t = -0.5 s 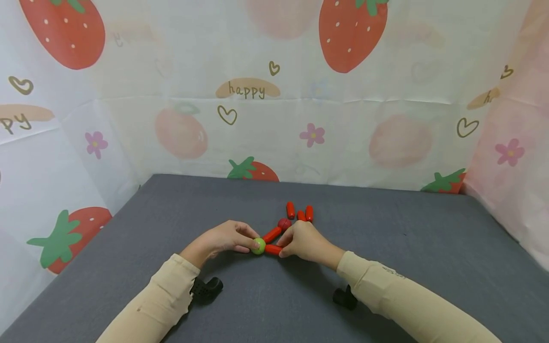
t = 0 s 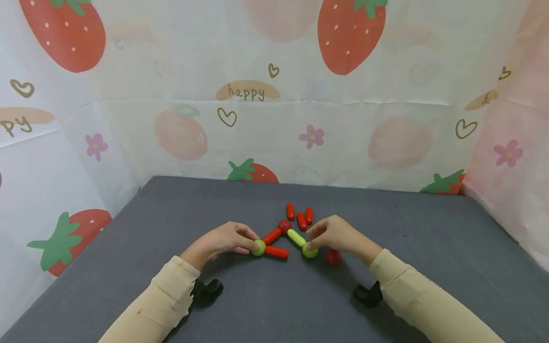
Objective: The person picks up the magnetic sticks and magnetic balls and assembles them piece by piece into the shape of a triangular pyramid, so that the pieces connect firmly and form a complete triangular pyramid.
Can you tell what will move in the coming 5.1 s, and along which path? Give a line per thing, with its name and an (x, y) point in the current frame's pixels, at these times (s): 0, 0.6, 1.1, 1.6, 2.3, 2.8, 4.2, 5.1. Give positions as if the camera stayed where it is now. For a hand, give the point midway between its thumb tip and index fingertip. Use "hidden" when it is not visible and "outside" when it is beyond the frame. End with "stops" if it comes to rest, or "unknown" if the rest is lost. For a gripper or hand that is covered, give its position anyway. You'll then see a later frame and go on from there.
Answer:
red magnetic stick: (309, 215) (309, 215) (309, 215) (309, 215) (309, 215) (309, 217) (309, 208) (295, 234)
right hand: (300, 237) (298, 245) (296, 246) (296, 246) (307, 209) (304, 208) (304, 204) (291, 227)

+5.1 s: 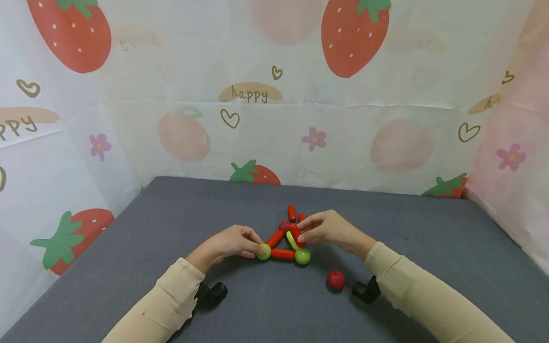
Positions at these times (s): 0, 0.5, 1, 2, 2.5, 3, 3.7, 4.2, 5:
green magnetic ball: (264, 252) (264, 252) (264, 251) (262, 249) (267, 240) (270, 234) (273, 230) stops
green magnetic ball: (303, 256) (303, 256) (303, 256) (291, 276) (282, 273) (272, 268) (265, 262) stops
red magnetic ball: (285, 227) (285, 227) (285, 227) (298, 240) (304, 243) (304, 247) (302, 249) stops
red magnetic stick: (283, 254) (283, 254) (283, 254) (275, 262) (273, 256) (270, 249) hidden hidden hidden
red magnetic stick: (275, 239) (275, 239) (275, 239) (278, 246) (289, 243) stops
light green magnetic stick: (292, 241) (292, 241) (292, 241) (297, 256) (295, 258) (289, 256) (284, 255) stops
red magnetic stick: (297, 235) (294, 238) (293, 239) (288, 254) (284, 252) (277, 248) (272, 243) stops
right hand: (293, 229) (291, 233) (291, 232) (292, 233) (298, 238) (297, 240) (296, 242) (298, 218) (297, 220)

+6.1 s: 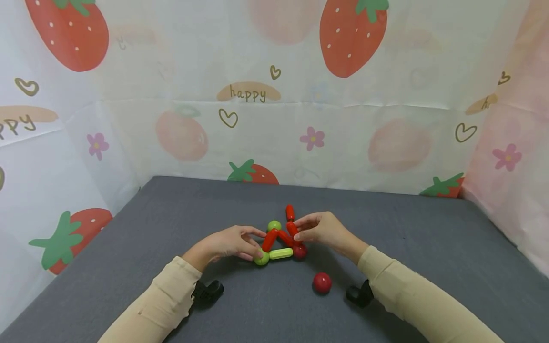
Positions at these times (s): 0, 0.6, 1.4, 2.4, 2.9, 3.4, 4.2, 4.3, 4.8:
green magnetic ball: (274, 227) (274, 227) (285, 228) (279, 234) (277, 235) (280, 240) (285, 243) stops
green magnetic ball: (262, 258) (262, 258) (275, 259) (290, 267) (303, 260) (312, 259) (321, 257) stops
red magnetic ball: (299, 251) (299, 251) (313, 251) (316, 245) (312, 231) (313, 227) stops
red magnetic stick: hidden hidden (279, 241) (283, 250) (289, 247) (295, 249) (301, 249) stops
red magnetic stick: (286, 238) (286, 238) (297, 238) (298, 240) (292, 233) (294, 234) stops
light green magnetic stick: (280, 253) (280, 253) (295, 254) (303, 254) (309, 242) (313, 239) hidden hidden hidden
red magnetic stick: (270, 240) (270, 240) (283, 241) (292, 247) (301, 240) (308, 239) (314, 236) stops
red magnetic stick: (293, 232) (291, 234) (305, 235) (308, 233) (305, 223) (306, 221) stops
left hand: (263, 240) (263, 241) (273, 226) (272, 228) (273, 229) (275, 233) (284, 205) (285, 203) (286, 209)
right hand: (289, 227) (288, 231) (304, 240) (310, 236) (309, 228) (307, 238) (313, 240) stops

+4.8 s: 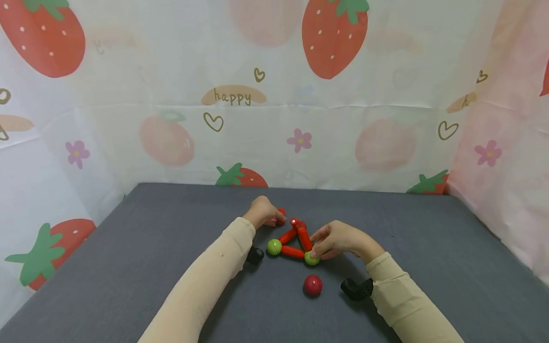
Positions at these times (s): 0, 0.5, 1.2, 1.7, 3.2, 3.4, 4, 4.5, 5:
green magnetic ball: (311, 257) (311, 255) (307, 256) (307, 254) (307, 254) (307, 254) (304, 249) stops
red magnetic stick: (305, 239) (305, 239) (305, 239) (298, 237) (296, 237) stops
red magnetic stick: (281, 214) (270, 217) (278, 233) stops
left hand: (276, 212) (267, 219) (273, 232) (279, 225) (280, 228) (279, 227) (265, 239) stops
right hand: (303, 242) (302, 242) (299, 241) (290, 230) (288, 228) (290, 227) (300, 241) (302, 270) (300, 272)

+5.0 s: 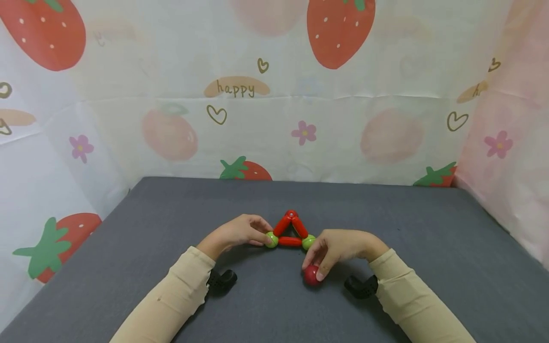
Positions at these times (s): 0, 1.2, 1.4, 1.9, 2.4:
red magnetic ball: (311, 275) (307, 219) (304, 216) (295, 206) (293, 208)
right hand: (305, 266) (304, 212) (299, 208) (291, 199) (286, 202)

